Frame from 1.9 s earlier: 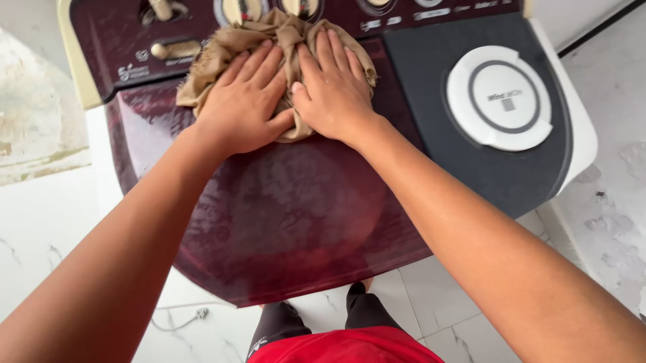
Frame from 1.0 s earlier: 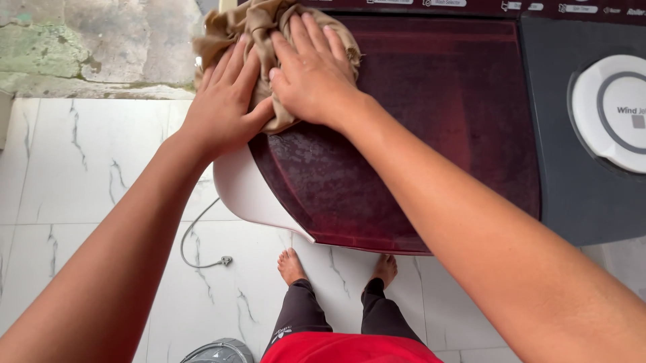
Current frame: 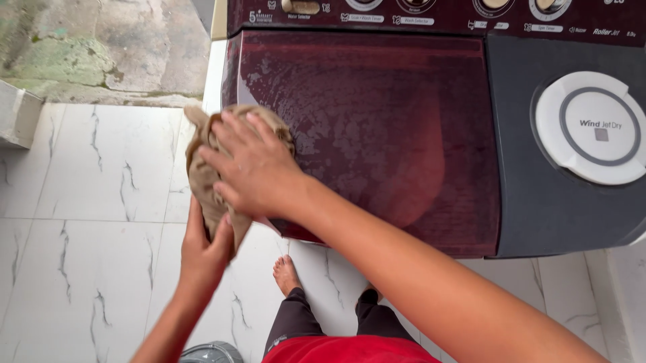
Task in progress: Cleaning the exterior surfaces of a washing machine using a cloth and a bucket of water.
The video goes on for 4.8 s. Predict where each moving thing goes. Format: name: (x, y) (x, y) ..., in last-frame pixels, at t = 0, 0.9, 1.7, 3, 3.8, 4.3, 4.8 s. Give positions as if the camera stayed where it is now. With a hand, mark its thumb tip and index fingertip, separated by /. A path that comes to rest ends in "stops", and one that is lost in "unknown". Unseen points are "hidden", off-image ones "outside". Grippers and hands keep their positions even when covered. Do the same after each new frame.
tan cleaning cloth: (234, 169) (343, 233) (483, 209) (459, 104) (450, 69) (425, 52) (380, 62)
left hand: (229, 218)/(203, 185) (376, 283)/(344, 243) (524, 243)/(502, 182) (484, 117)/(463, 89) (476, 73)/(461, 48) (446, 60)/(437, 29) (395, 74)/(391, 36)
right hand: (213, 190)/(199, 147) (376, 268)/(350, 249) (517, 237)/(513, 205) (465, 133)/(477, 101) (448, 94)/(465, 63) (435, 76)/(441, 41) (386, 86)/(397, 44)

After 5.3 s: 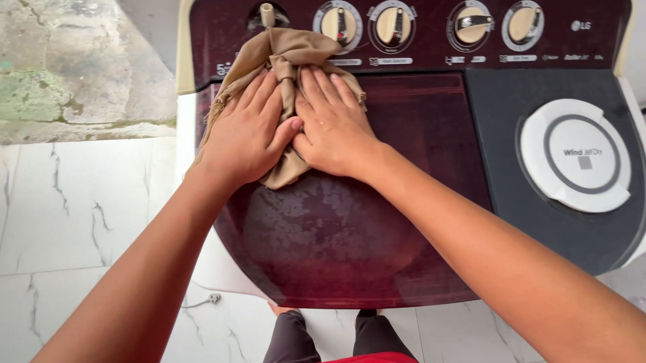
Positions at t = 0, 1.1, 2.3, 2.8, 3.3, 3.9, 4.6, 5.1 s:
tan cleaning cloth: (281, 99) (206, 166) (267, 261) (366, 251) (426, 215) (421, 167) (407, 102) (388, 89)
left hand: (297, 120)/(283, 73) (211, 192)/(183, 165) (310, 315)/(287, 273) (412, 302)/(394, 243) (471, 258)/(458, 193) (463, 198)/(451, 142) (442, 123)/(433, 76) (420, 112)/(415, 69)
right hand: (295, 129)/(296, 83) (217, 197)/(198, 152) (311, 325)/(307, 271) (403, 303)/(411, 247) (457, 257)/(471, 207) (453, 202)/(463, 158) (432, 129)/(442, 97) (415, 115)/(427, 78)

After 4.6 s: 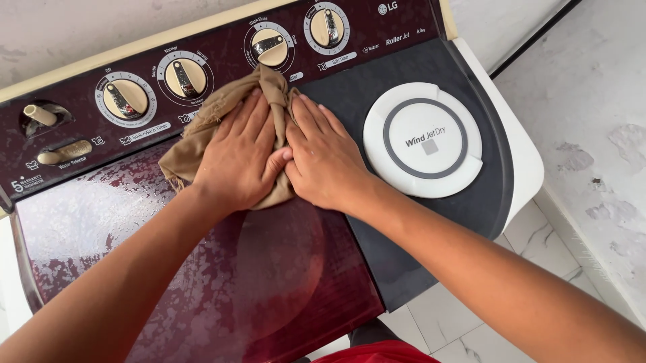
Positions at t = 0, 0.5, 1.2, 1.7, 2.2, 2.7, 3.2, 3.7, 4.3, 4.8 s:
tan cleaning cloth: (252, 136) (228, 127) (106, 175) (49, 209) (16, 249) (39, 280) (140, 282) (233, 263) (260, 241) (237, 184)
left hand: (291, 150)/(273, 101) (266, 144)/(253, 98) (148, 201)/(130, 151) (78, 236)/(51, 187) (52, 285)/(23, 248) (101, 305)/(70, 266) (202, 308)/(168, 258) (294, 301)/(262, 240) (315, 279)/(296, 214) (286, 204)/(268, 151)
right hand: (289, 155)/(292, 118) (268, 145)/(270, 104) (155, 204)/(149, 156) (96, 238)/(79, 189) (58, 287)/(19, 237) (112, 305)/(81, 254) (213, 308)/(190, 256) (295, 298)/(284, 244) (310, 277)/(308, 224) (283, 208)/(285, 163)

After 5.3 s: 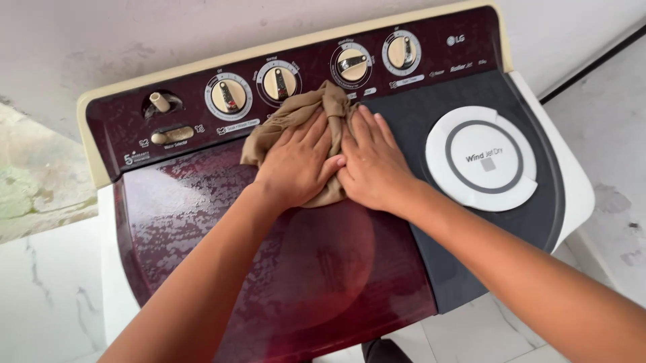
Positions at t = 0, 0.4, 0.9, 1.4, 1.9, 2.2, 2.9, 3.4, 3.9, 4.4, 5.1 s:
tan cleaning cloth: (308, 139) (252, 146) (169, 169) (124, 189) (115, 218) (116, 252) (130, 320) (228, 333) (344, 316) (425, 270) (460, 190)
left hand: (343, 158)/(332, 118) (280, 164)/(272, 123) (200, 185)/(184, 144) (153, 204)/(122, 174) (139, 237)/(111, 212) (135, 272)/(112, 241) (187, 342)/(148, 308) (308, 361)/(268, 322) (416, 358)/(383, 296) (490, 318)/(458, 248) (508, 218)/(488, 167)
right hand: (342, 164)/(347, 123) (282, 170)/(286, 125) (206, 189)/(200, 142) (159, 207)/(141, 162) (142, 237)/(118, 193) (142, 272)/(115, 230) (192, 340)/(155, 301) outside/(284, 322) (401, 338)/(407, 292) (488, 271)/(496, 236) (493, 183)/(516, 156)

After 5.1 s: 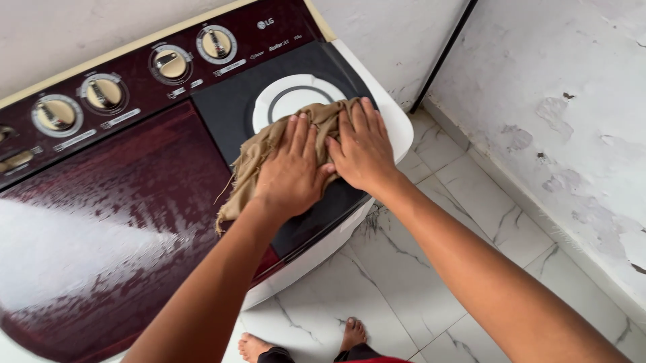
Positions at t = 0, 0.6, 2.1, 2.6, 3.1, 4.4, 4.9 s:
tan cleaning cloth: (298, 151) (282, 100) (309, 114) (320, 132) (289, 157) (298, 76) (336, 92)
left hand: (333, 162)/(312, 124) (308, 108)/(297, 78) (361, 114)/(335, 91) (370, 166)/(342, 132) (342, 184)/(294, 154) (343, 93)/(313, 64) (381, 124)/(357, 92)
right hand: (328, 138)/(346, 109) (309, 96)/(323, 70) (353, 105)/(348, 77) (363, 154)/(356, 116) (327, 173)/(312, 144) (337, 80)/(332, 61) (376, 113)/(371, 87)

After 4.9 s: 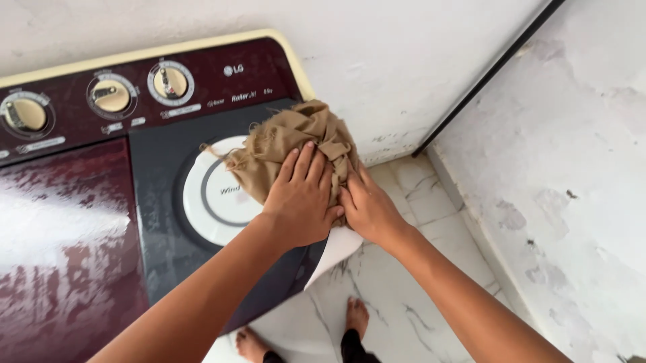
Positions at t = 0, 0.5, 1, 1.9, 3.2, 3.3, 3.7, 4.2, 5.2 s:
tan cleaning cloth: (301, 156) (295, 228) (247, 256) (220, 131) (283, 146) (285, 153) (286, 199) (269, 260) (172, 227)
left hand: (341, 207)/(326, 160) (312, 297)/(310, 249) (260, 312)/(238, 266) (230, 157)/(208, 124) (311, 174)/(297, 133) (312, 184)/(300, 141) (313, 248)/(302, 198) (257, 311)/(263, 274) (176, 263)/(151, 218)
right hand: (342, 189)/(344, 157) (316, 287)/(321, 244) (259, 307)/(252, 255) (227, 146)/(234, 129) (315, 164)/(316, 138) (317, 172)/(320, 148) (314, 227)/(323, 190) (274, 317)/(286, 270) (183, 258)/(185, 218)

